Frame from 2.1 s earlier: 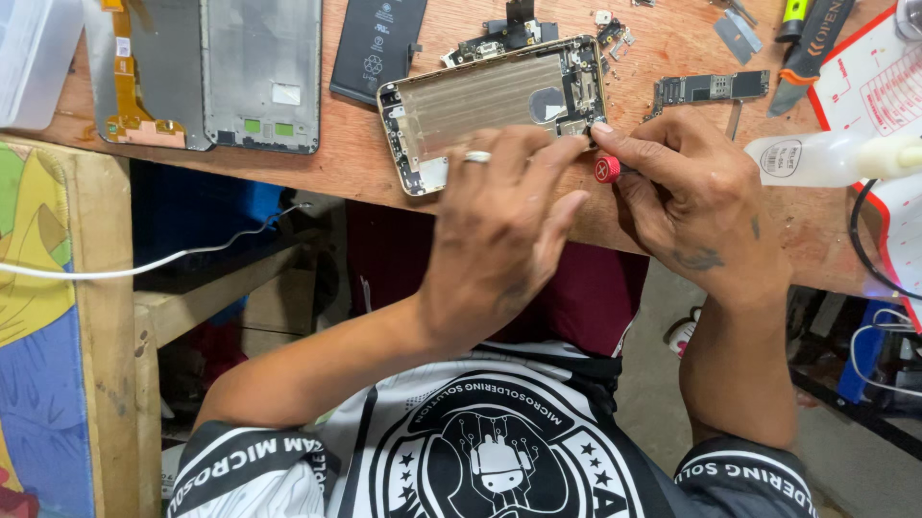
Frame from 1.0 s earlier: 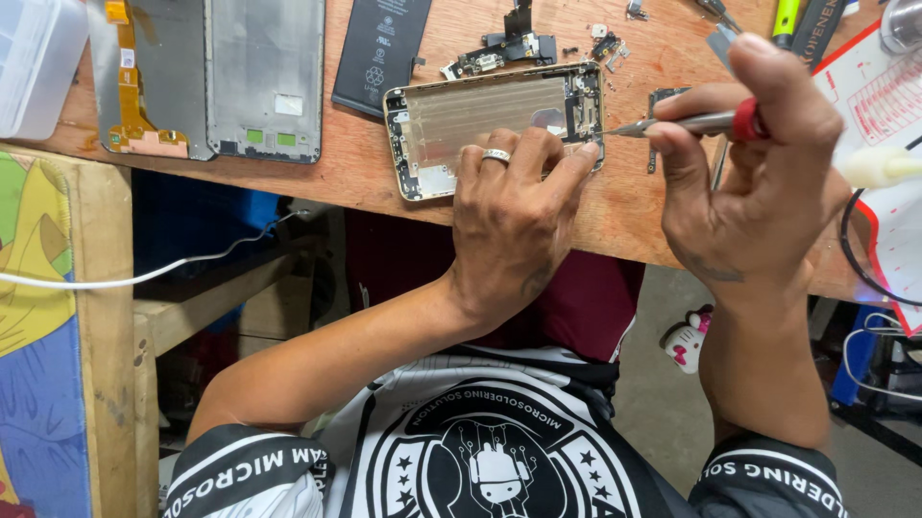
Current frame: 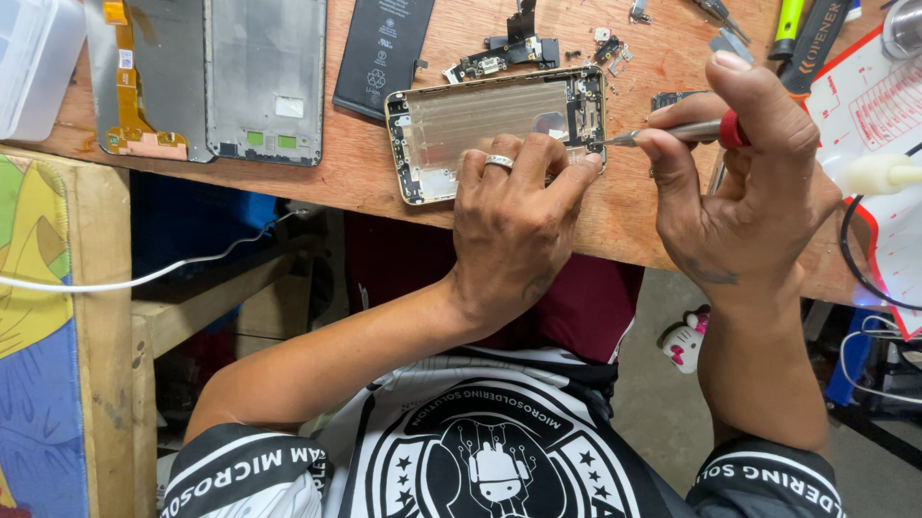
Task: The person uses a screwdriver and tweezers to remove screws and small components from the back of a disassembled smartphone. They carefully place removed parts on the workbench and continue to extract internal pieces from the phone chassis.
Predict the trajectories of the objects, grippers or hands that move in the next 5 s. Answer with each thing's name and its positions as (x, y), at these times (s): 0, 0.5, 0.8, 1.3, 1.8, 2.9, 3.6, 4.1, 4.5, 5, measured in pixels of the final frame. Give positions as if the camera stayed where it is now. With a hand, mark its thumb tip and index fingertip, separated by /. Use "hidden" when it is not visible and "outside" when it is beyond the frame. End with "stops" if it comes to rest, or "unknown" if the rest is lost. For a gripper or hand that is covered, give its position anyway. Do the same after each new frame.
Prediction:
red-capped precision screwdriver: (680, 134) (667, 121) (664, 121) (651, 119) (654, 126) (761, 108) (717, 96) (692, 90) (698, 98) (666, 120)
left hand: (580, 184)/(598, 157) (575, 184)/(595, 161) (581, 178)/(594, 158) (583, 178)/(595, 159) (581, 180)/(595, 158) (613, 96)/(615, 109) (614, 151)/(587, 151) (610, 142)/(590, 151) (602, 143)/(590, 143) (585, 159)/(590, 141)
right hand: (644, 143)/(722, 90) (618, 147)/(689, 73) (644, 125)/(701, 45) (618, 149)/(678, 59) (631, 130)/(682, 67) (767, 102)/(873, 48) (700, 117)/(678, 105) (671, 141)/(655, 125) (666, 142)/(645, 112) (671, 123)/(665, 110)

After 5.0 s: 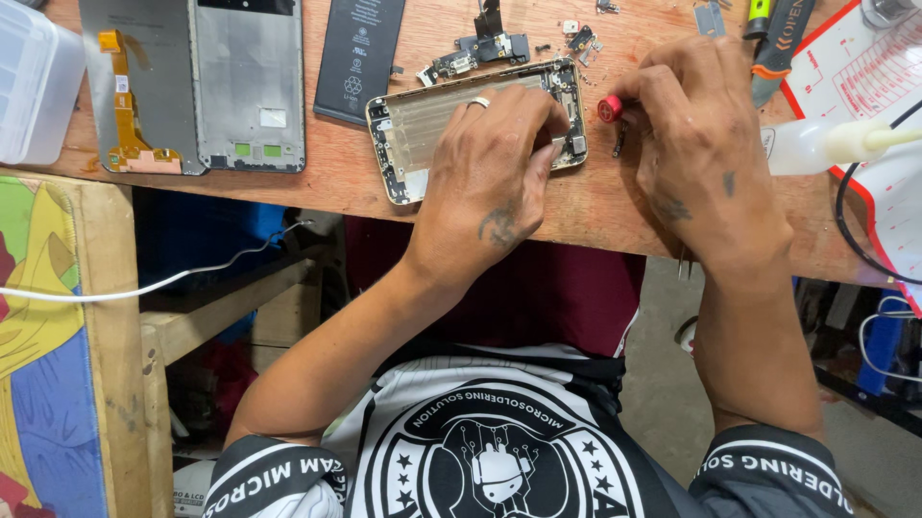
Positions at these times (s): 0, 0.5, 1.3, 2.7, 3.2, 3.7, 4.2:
red-capped precision screwdriver: (634, 105) (700, 174) (692, 154) (677, 192) (859, 265) (824, 218) (790, 173)
metal tweezers: (690, 158) (690, 158) (690, 158) (690, 158) (690, 158) (690, 158) (670, 201)
left hand: (555, 149)/(557, 131) (565, 178)/(571, 118) (563, 170)/(568, 116) (557, 180)/(562, 129) (556, 184)/(565, 132) stops
right hand: (640, 108)/(631, 95) (698, 180)/(757, 168) (703, 147)/(751, 123) (673, 186)/(723, 192) (872, 297)/(891, 296) (788, 211)/(806, 216) (674, 214)/(695, 224)

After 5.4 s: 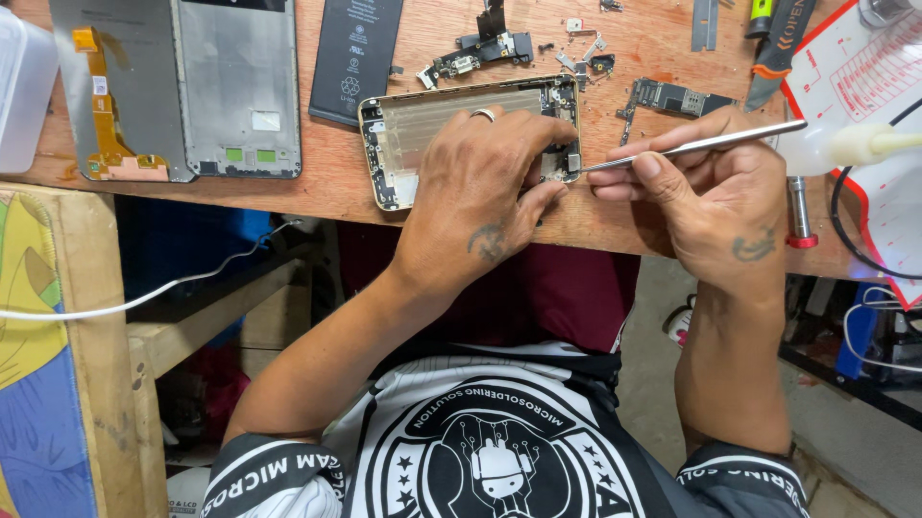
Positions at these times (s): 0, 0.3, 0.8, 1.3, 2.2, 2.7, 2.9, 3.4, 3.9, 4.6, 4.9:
metal tweezers: (694, 147) (680, 192) (677, 194) (676, 189) (674, 183) (684, 195) (681, 194) (678, 190) (679, 197) stops
left hand: (562, 186)/(572, 134) (557, 188)/(568, 136) (554, 193)/(563, 139) (559, 183)/(565, 144) (564, 187)/(549, 177) (566, 182)/(549, 172) (567, 175)/(547, 173) (572, 179)/(550, 177) (564, 168)/(557, 148) (581, 187)/(561, 163) (579, 188)/(552, 176)
right hand: (645, 152)/(654, 146) (641, 192)/(650, 180) (647, 198)/(658, 192) (662, 193)/(664, 185) (653, 184)/(658, 177) (659, 193)/(665, 191) (657, 191)/(666, 190) (651, 190)/(660, 191) (652, 195)/(663, 194) stops

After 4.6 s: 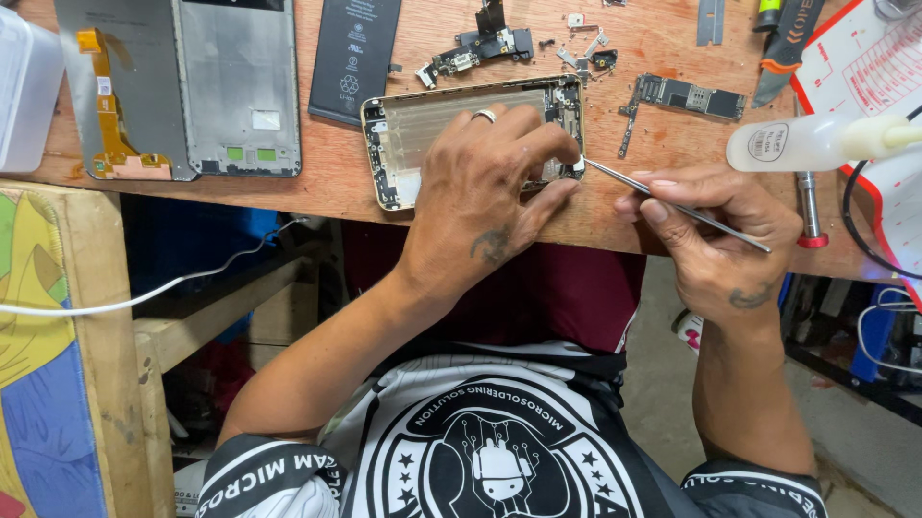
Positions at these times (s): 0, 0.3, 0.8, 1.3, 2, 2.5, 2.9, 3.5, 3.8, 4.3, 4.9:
metal tweezers: (677, 204) (680, 205) (680, 204) (659, 201) (681, 181) (674, 185) (696, 163) (687, 67) (666, 67) (649, 69) (647, 73)
left hand: (581, 187)/(561, 163) (579, 188)/(553, 176) (576, 189)/(562, 173) (573, 188)/(561, 173) (571, 191)/(555, 178) stops
right hand: (650, 200)/(659, 198) (651, 202)/(661, 197) (648, 191)/(660, 189) (618, 184)/(638, 168) (635, 178)/(636, 157) (626, 177)/(641, 151) (647, 156)/(653, 140) (660, 74)/(684, 61) (637, 84)/(659, 64) (631, 69)/(650, 61) (631, 65)/(650, 66)

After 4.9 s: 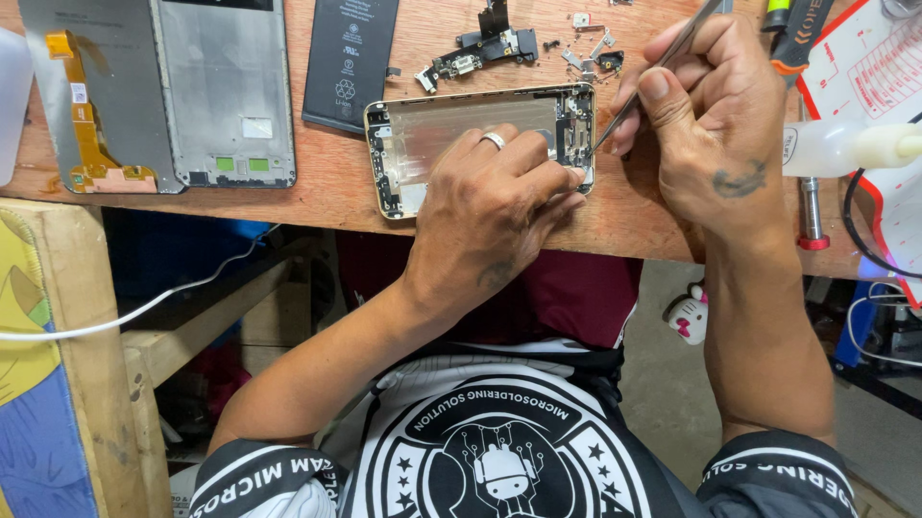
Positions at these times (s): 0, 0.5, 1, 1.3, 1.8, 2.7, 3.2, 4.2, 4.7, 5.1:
red-capped precision screwdriver: (807, 180) (807, 180) (807, 180) (807, 180) (807, 180) (807, 180) (807, 180) (747, 281) (678, 229) (680, 206)
metal tweezers: (660, 72) (666, 80) (685, 76) (752, 74) (677, 72) (753, 121) (655, 128) stops
tiny black phone component: hidden (592, 161) (605, 166) (608, 162) (613, 154) stops
left hand: (582, 200)/(565, 187) (582, 197)/(565, 184) (580, 198)/(564, 185) (580, 200)/(564, 190) (602, 189)/(570, 141) (582, 181)/(579, 155) (557, 218)/(528, 101) (548, 213)/(539, 87) (546, 205)/(532, 83) (547, 204)/(536, 78)
right hand: (644, 64)/(662, 63) (658, 69)/(672, 69) (681, 75)/(692, 72) (685, 96)/(715, 80) (649, 102)/(693, 73) (677, 140)/(727, 107) (664, 196)/(698, 156) (743, 283)/(769, 277) (660, 228)/(674, 204) (657, 210)/(669, 187)

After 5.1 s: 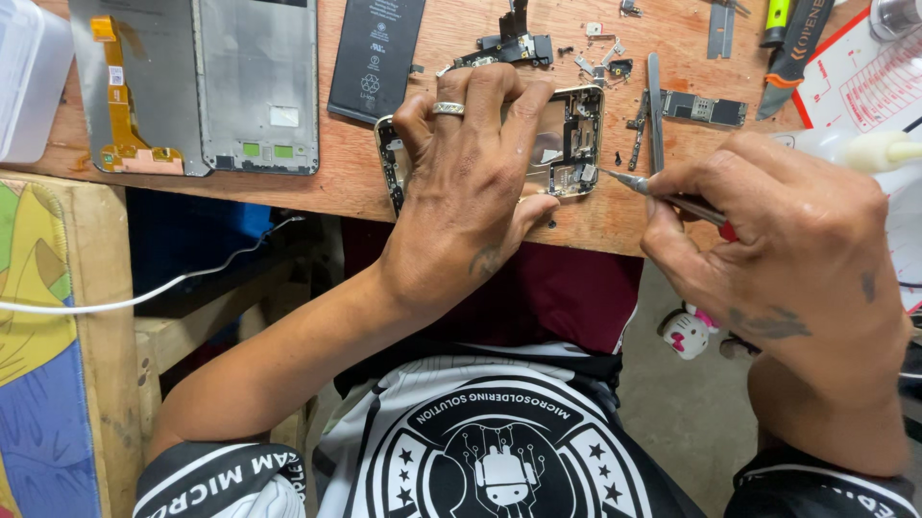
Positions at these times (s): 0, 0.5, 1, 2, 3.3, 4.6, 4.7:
red-capped precision screwdriver: (677, 199) (677, 189) (671, 189) (679, 178) (728, 206) (727, 226) (731, 225)
left hand: (552, 205)/(546, 83) (554, 205)/(543, 80) (549, 205)/(545, 82) (554, 211)/(536, 90) (554, 211)/(557, 82) (580, 177)/(577, 159) (576, 182)/(577, 160)
right hand: (656, 207)/(668, 184) (653, 193)/(667, 178) (648, 198)/(664, 181) (639, 178)/(675, 107) (698, 202)/(722, 192) (697, 214)/(721, 225) (706, 216)/(726, 226)

